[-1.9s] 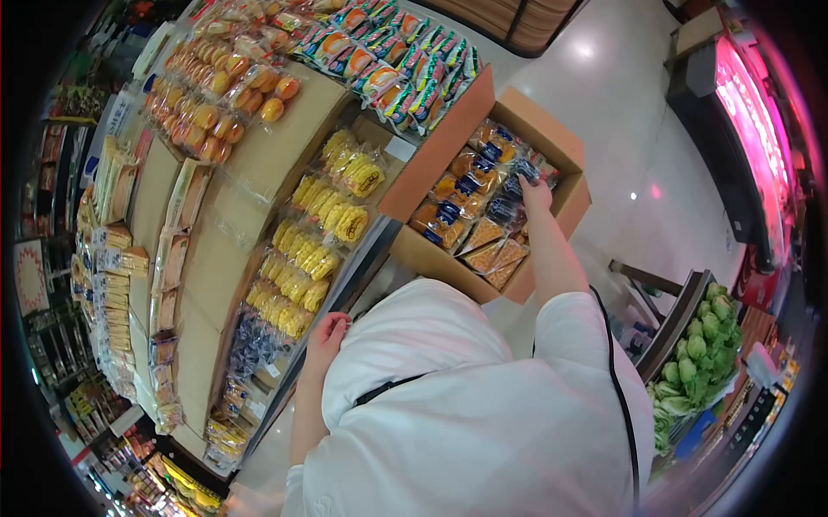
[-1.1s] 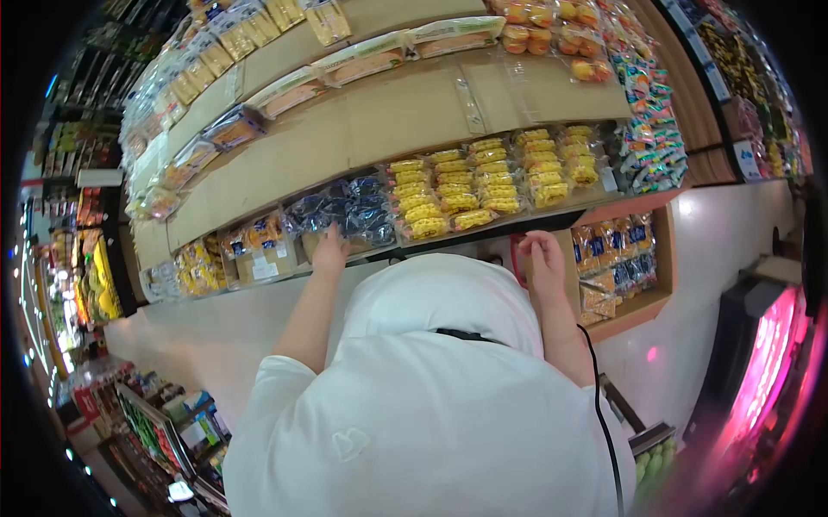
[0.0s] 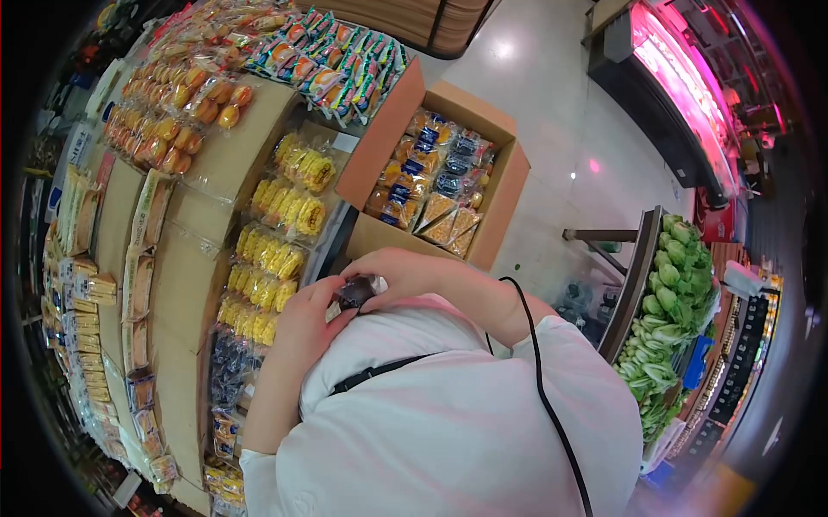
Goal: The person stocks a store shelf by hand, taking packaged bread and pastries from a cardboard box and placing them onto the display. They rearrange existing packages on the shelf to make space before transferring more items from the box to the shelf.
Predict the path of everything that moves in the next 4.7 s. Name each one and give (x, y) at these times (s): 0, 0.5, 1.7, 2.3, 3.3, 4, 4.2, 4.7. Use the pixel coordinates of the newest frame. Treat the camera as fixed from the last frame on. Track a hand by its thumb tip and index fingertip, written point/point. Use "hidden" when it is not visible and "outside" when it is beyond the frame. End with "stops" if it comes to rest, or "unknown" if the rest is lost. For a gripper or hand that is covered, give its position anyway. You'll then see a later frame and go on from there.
dark pastry in clear wrapper: (354, 292) (475, 185) hidden hidden (473, 196) stops
dark pastry in clear wrapper: hidden hidden hidden (239, 375) (476, 172) stops
left hand: (351, 317)/(342, 282) (355, 286)/(347, 264) (268, 366)/(266, 364) (254, 384)/(253, 381) (315, 300)/(321, 291) (321, 293)/(329, 288) (315, 300)/(321, 297) (250, 376)/(244, 371)
right hand: (368, 310)/(343, 281) (477, 196)/(477, 178) (404, 213)/(418, 207) (274, 364)/(278, 353) (475, 184)/(485, 166) (485, 179)/(486, 167) (486, 186)/(489, 175) (395, 238)/(390, 223)

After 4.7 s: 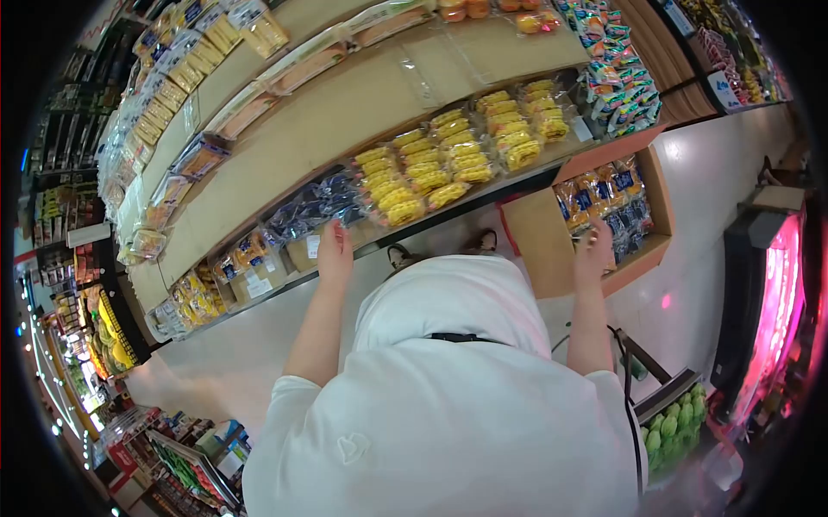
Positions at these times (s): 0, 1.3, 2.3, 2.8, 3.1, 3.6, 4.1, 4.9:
dark pastry in clear wrapper: (339, 215) (453, 261) (647, 228) (643, 225) (643, 232) stops
left hand: (348, 232)/(343, 222) (437, 239)/(436, 251) (534, 240)/(537, 244) (528, 238)/(531, 242) (495, 242)/(497, 245) (356, 248)/(356, 244) (324, 218)/(321, 209) (308, 208)/(305, 206)
right hand: (585, 233)/(592, 220) (465, 297)/(469, 252) (654, 233)/(656, 226) (638, 233)/(649, 221) (626, 230)/(641, 221) (605, 223)/(611, 213) (403, 240)/(396, 231) (410, 257)/(405, 249)

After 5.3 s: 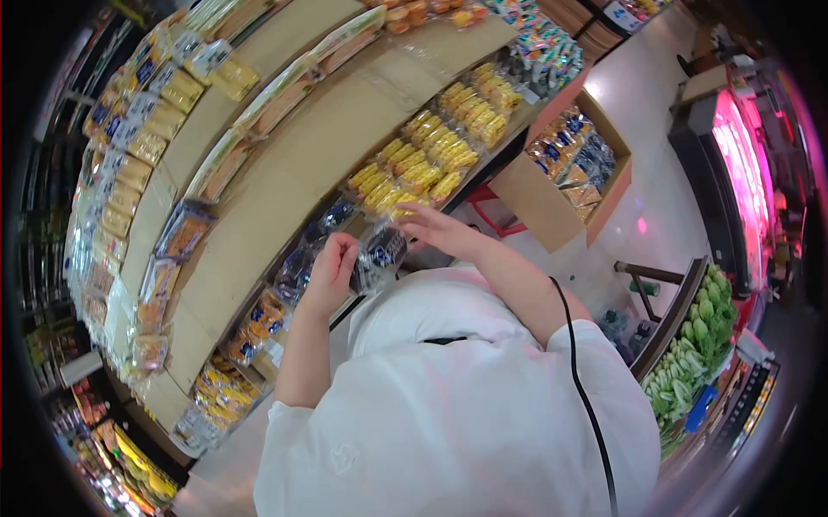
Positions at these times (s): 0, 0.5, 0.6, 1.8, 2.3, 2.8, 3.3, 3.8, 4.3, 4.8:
dark pastry in clear wrapper: (386, 244) (489, 212) (506, 215) (604, 133) stops
dark pastry in clear wrapper: (370, 271) (398, 273) (401, 269) (508, 204) (526, 188) (591, 158) (608, 146) (616, 149) stops
left hand: (353, 249)/(351, 246) (403, 239)/(407, 232) (409, 238)/(412, 233) (505, 173)/(504, 177) (541, 176)/(522, 165) (600, 170)/(597, 132) (612, 163)/(616, 137) (589, 168)/(588, 150) (581, 172)/(577, 156) (578, 171)/(574, 156)
right hand: (406, 233)/(396, 211) (495, 217)/(494, 208) (512, 216)/(513, 209) (605, 130)/(608, 137) (604, 139)/(611, 147) (610, 145)/(603, 142) (615, 149)/(612, 148) (618, 145)/(617, 145) (630, 146)/(635, 144) (622, 149)/(622, 144)

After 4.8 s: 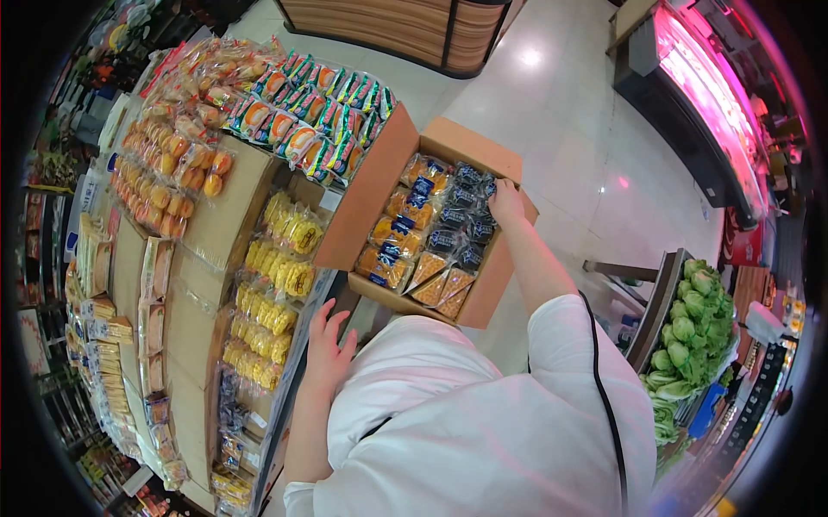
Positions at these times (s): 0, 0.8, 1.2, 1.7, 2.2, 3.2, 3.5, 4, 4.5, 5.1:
golden bread pack with blue label: hidden hidden (231, 441) (231, 441) (231, 441) (229, 445) (216, 463) (230, 446) (320, 346) (442, 158)
left hand: (353, 334)/(346, 315) (311, 373)/(303, 362) (261, 421)/(257, 418) (246, 432)/(227, 424) (237, 439)/(221, 433) (233, 451)/(235, 449) (225, 473)/(225, 468) (237, 462)/(234, 460) (259, 409)/(261, 405) (288, 369)/(291, 364)
right hand: (495, 193)/(496, 184) (423, 236)/(422, 230) (320, 346)/(312, 340) (287, 414)/(282, 409) (285, 421)/(282, 416) (278, 429)/(276, 426) (269, 430)/(267, 426) (239, 464)/(236, 442) (317, 366)/(324, 339) (444, 178)/(458, 160)

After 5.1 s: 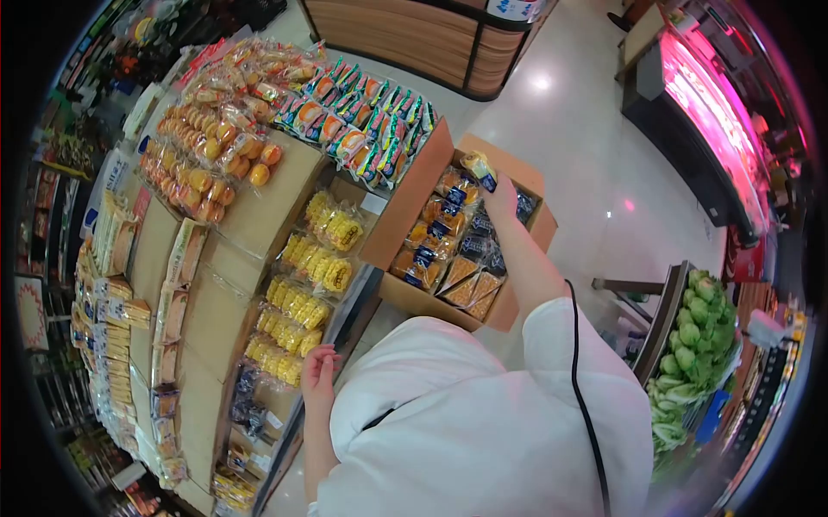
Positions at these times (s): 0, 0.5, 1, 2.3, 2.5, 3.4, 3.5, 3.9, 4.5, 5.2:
golden bread pack with blue label: (479, 169) (463, 166) (463, 161) (470, 169) stops
left hand: (330, 357)/(333, 352) (345, 357)/(347, 352) (353, 352)/(357, 347) (358, 350)/(362, 347) (360, 354)/(364, 350) (347, 428)/(347, 427) (353, 445)/(352, 445) (366, 469)/(363, 467) (365, 451)/(366, 450) (459, 396)/(454, 391)
right hand: (481, 187)/(493, 172) (471, 176)/(475, 159) (474, 172)/(469, 150) (401, 290)/(384, 279) (403, 311)/(390, 309) (436, 356)/(435, 352) (448, 373)/(448, 370) (470, 409)/(471, 405) (498, 406)/(498, 403) (561, 339)/(555, 338)

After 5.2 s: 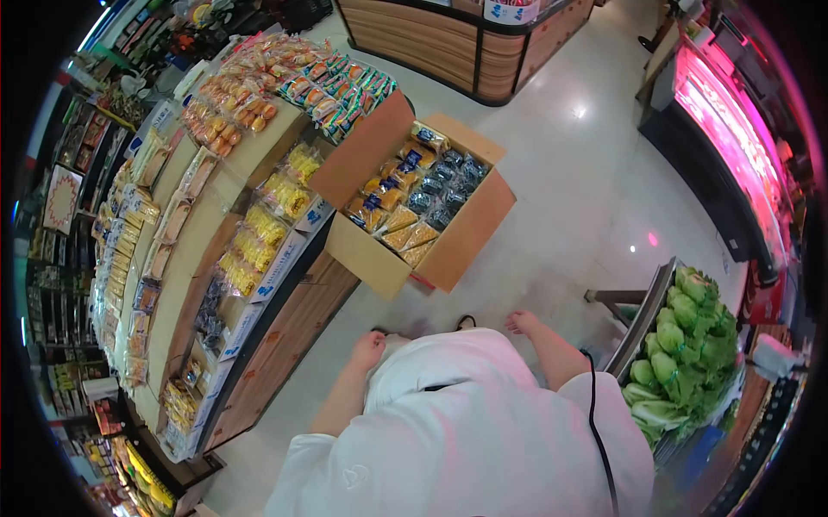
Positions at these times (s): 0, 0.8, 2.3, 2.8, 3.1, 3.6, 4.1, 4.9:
wrapped triangular sandwich: (399, 220) (399, 220) (399, 220) (385, 229) (391, 231) (423, 195) (489, 211) (507, 201)
wrapped triangular sandwich: hidden hidden (397, 239) (397, 239) (397, 239) (397, 239) (409, 226) (410, 222)
left hand: (381, 342)/(380, 338) (377, 309)/(377, 310) (454, 301)/(453, 301) (401, 335)/(401, 333) (394, 347)/(394, 345) (385, 264)/(383, 256) (412, 241)/(400, 233) (410, 226)/(396, 219)
right hand: (509, 316)/(505, 316) (512, 273)/(515, 274) (503, 186)/(499, 187) (397, 229)/(382, 220) (401, 226)/(386, 220) (426, 197)/(425, 185) (488, 198)/(478, 200) (509, 186)/(496, 190)

